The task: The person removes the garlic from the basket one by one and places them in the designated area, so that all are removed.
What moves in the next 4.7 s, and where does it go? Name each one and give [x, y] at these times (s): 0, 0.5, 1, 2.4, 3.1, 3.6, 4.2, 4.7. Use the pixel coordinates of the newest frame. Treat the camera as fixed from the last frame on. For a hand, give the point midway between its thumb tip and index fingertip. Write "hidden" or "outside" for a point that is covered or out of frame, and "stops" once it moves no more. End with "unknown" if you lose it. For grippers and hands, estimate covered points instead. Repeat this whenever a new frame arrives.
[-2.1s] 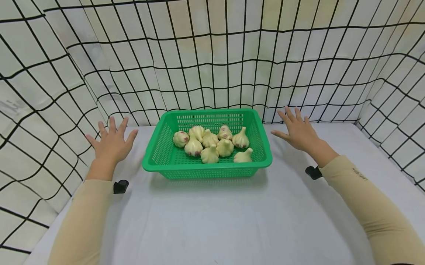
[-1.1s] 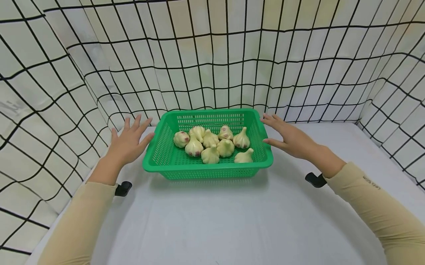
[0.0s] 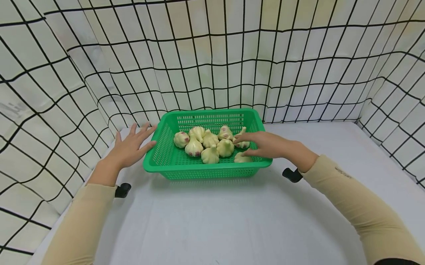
white garlic bulb: [242, 158] [242, 158] [241, 158] [242, 154] [243, 149] [247, 143] [255, 138] [265, 133]
right hand: [230, 149] [227, 157] [226, 159] [230, 156] [232, 151] [235, 146] [243, 139] [253, 134]

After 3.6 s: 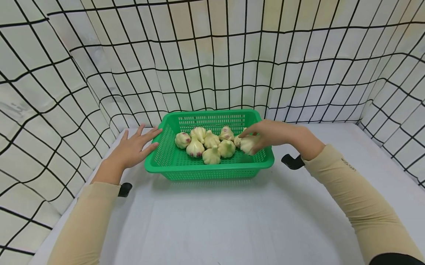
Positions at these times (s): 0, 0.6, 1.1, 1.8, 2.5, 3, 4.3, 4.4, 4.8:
white garlic bulb: [249, 144] [257, 139] [267, 134] [282, 131] [297, 128] [305, 128] [321, 129] stops
right hand: [237, 146] [244, 140] [254, 134] [268, 133] [282, 127] [291, 126] [309, 125] stops

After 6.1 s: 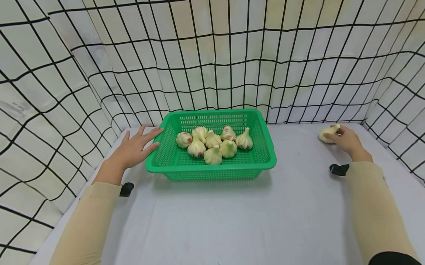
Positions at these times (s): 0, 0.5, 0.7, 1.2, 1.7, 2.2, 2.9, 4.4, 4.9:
right hand: [320, 129] [321, 131] [322, 132] [323, 132] [334, 127] [342, 112] [319, 102] [257, 119] [243, 123]

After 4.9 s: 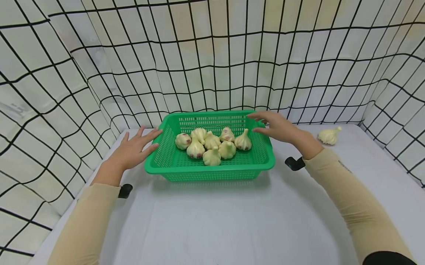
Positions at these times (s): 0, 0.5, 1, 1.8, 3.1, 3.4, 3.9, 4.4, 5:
white garlic bulb: [243, 141] [243, 141] [243, 141] [243, 142] [242, 141] [240, 138] [243, 137] [246, 136] [251, 134]
right hand: [242, 124] [232, 130] [230, 137] [232, 144] [231, 142] [231, 139] [232, 138] [235, 138] [240, 136]

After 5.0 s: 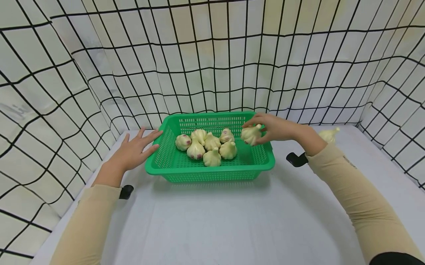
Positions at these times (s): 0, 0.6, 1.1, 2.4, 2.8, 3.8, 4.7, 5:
white garlic bulb: [251, 135] [260, 133] [274, 132] [308, 133] [319, 135] [341, 132] [353, 131] [355, 133]
right hand: [240, 137] [250, 136] [263, 133] [296, 134] [307, 136] [327, 131] [341, 129] [344, 129]

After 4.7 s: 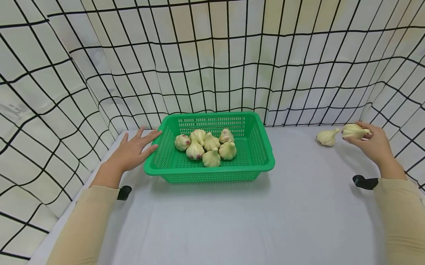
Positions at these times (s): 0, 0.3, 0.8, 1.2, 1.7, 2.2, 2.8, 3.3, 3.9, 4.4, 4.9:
white garlic bulb: [353, 132] [355, 134] [350, 139] stops
right hand: [341, 129] [344, 130] [340, 134] [341, 135] [340, 135] [339, 135] [340, 136] [347, 137] [364, 130] [365, 122] [348, 113]

